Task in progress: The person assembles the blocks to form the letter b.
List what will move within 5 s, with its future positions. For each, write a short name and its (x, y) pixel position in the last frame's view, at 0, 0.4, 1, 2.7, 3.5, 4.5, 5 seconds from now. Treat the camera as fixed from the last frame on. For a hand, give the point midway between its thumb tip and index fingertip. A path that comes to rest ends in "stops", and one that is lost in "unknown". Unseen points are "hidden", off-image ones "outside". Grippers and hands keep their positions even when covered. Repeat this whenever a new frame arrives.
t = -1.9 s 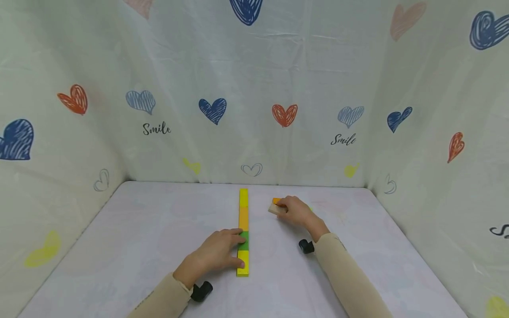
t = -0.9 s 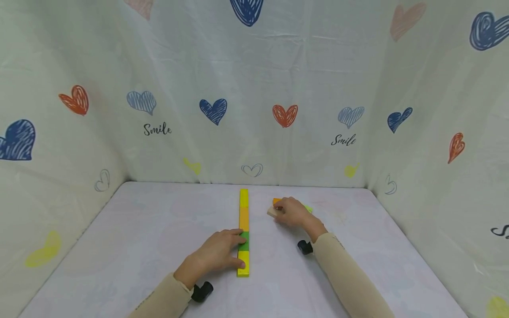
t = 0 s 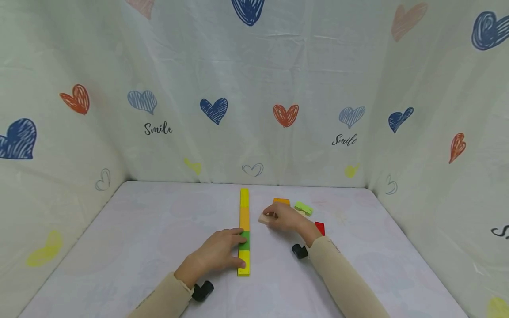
plain wooden block: (266, 220) (262, 223) stops
right hand: (262, 221) (258, 225) (255, 228) (252, 228) (252, 229) (267, 222) (282, 217)

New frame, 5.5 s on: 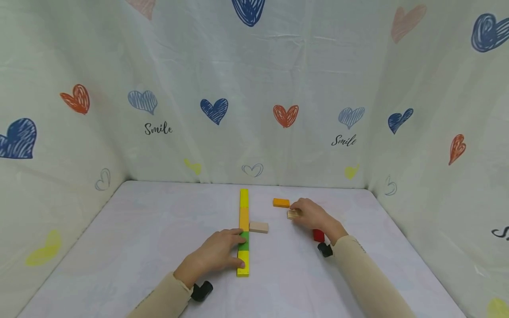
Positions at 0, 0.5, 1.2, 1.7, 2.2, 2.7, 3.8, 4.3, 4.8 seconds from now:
plain wooden block: (294, 215) (294, 214) (292, 217) (288, 220) (287, 221) (284, 225) (277, 230) stops
right hand: (290, 217) (290, 217) (288, 219) (285, 222) (284, 223) (281, 226) (273, 232) stops

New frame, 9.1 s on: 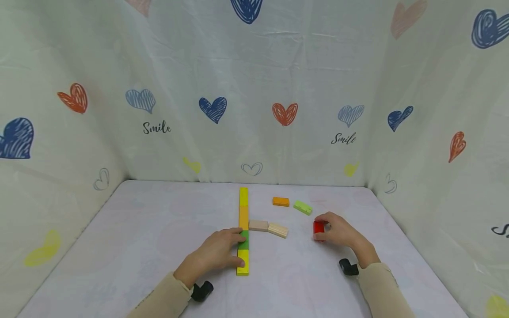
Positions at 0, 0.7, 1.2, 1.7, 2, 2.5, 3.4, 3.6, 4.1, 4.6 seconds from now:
red block: (319, 230) (311, 232) (305, 234) (303, 237) (299, 240) (295, 243) stops
right hand: (314, 231) (305, 234) (299, 236) (299, 239) (296, 241) (292, 245) stops

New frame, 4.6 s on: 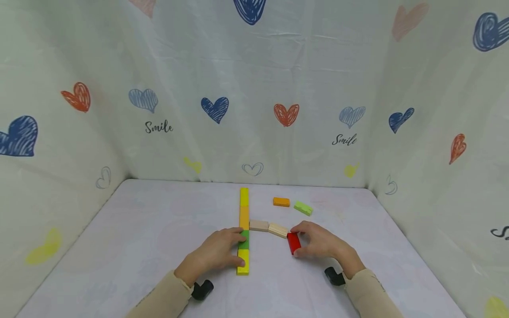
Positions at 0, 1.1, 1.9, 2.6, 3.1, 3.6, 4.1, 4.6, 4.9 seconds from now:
right hand: (290, 246) (286, 223) (281, 207) (281, 205) (281, 205) stops

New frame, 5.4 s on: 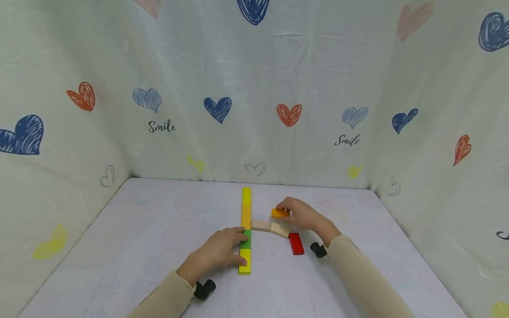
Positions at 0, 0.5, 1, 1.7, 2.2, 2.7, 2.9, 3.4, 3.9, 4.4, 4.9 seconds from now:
orange block: (281, 214) (274, 227) (270, 244) (264, 260) (261, 264) stops
right hand: (277, 216) (270, 231) (265, 249) (259, 264) (256, 270) (255, 273) (255, 273) (255, 273) (256, 272) (254, 271) (266, 248)

